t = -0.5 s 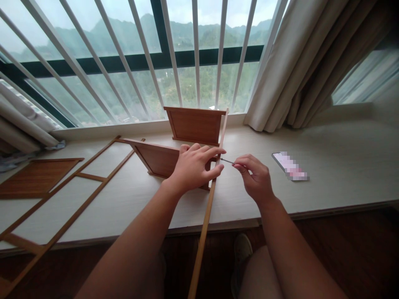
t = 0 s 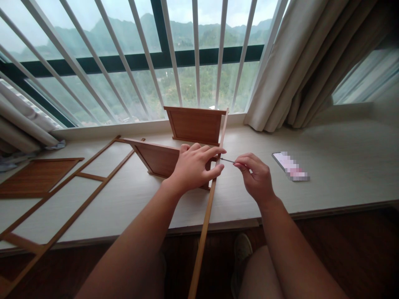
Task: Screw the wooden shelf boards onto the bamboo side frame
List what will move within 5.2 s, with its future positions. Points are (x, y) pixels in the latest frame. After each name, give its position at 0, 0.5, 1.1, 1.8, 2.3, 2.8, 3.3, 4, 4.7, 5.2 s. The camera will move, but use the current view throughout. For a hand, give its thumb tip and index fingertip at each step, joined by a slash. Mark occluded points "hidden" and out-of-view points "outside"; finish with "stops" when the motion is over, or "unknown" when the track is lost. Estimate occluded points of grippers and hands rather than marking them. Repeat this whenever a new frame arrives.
right hand: (236, 164)/(234, 167) (238, 159)/(233, 166) (241, 160)/(237, 164) (239, 162)/(235, 165) (238, 163)/(233, 163) (237, 160)/(232, 161) (242, 156)/(239, 163) (237, 163)/(234, 165) stops

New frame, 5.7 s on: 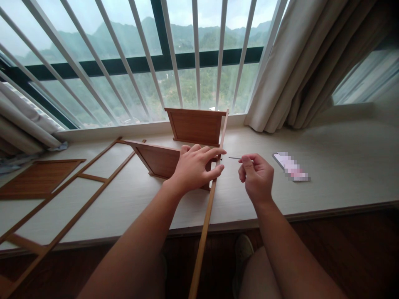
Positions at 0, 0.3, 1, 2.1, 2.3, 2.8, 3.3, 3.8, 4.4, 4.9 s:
metal hex key: (236, 158) (230, 162) (229, 160) (229, 160) (229, 161) (229, 160) (231, 158) (228, 161) (227, 162) (234, 161)
left hand: (224, 166)/(225, 155) (224, 166)/(225, 155) (224, 166)/(225, 154) (222, 167)/(226, 154) (221, 166)/(226, 154) (222, 166)/(225, 154) (222, 166)/(225, 154) (222, 166)/(225, 154) (223, 167)/(225, 153) (208, 159)/(208, 147)
right hand: (243, 157)/(240, 163) (236, 161)/(234, 163) (236, 162)/(234, 160) (235, 163)/(233, 160) (235, 163)/(232, 161) (234, 160)/(231, 165) (238, 161)/(235, 165) (233, 163)/(229, 164) (231, 164)/(229, 165) (238, 164)/(237, 164)

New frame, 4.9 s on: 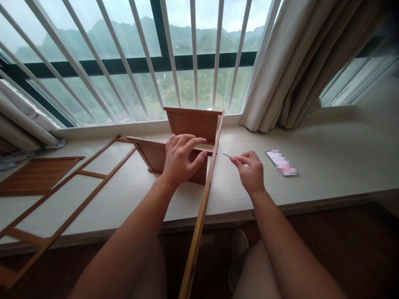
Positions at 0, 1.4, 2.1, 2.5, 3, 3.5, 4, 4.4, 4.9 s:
metal hex key: (229, 156) hidden (237, 164) (229, 154) (223, 155) stops
left hand: (206, 152)/(206, 142) (183, 208)/(178, 220) (209, 189)/(207, 189) (207, 184)/(211, 194) (194, 189)/(212, 203) (202, 196)/(208, 206) (201, 188)/(206, 205) (203, 188)/(205, 206) (196, 177)/(206, 196)
right hand: (232, 159)/(232, 159) (226, 208)/(220, 206) (244, 165)/(235, 164) (236, 157)/(232, 153) (233, 157)/(228, 153) (230, 155)/(225, 152) (229, 157)/(224, 153) (228, 158)/(223, 155) (229, 159)/(221, 157)

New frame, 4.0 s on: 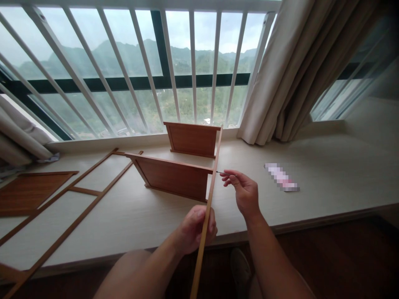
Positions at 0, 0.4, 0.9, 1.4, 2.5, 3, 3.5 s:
left hand: (204, 212)/(209, 231) (205, 212)/(208, 232) (197, 196)/(207, 218) (217, 221)/(212, 229) (214, 224)/(203, 232) (213, 224)/(203, 228) (213, 224)/(203, 227)
right hand: (230, 176)/(225, 172) (230, 177)/(224, 173) (230, 178)/(222, 175) (235, 179)/(224, 175) (236, 178)/(234, 175) stops

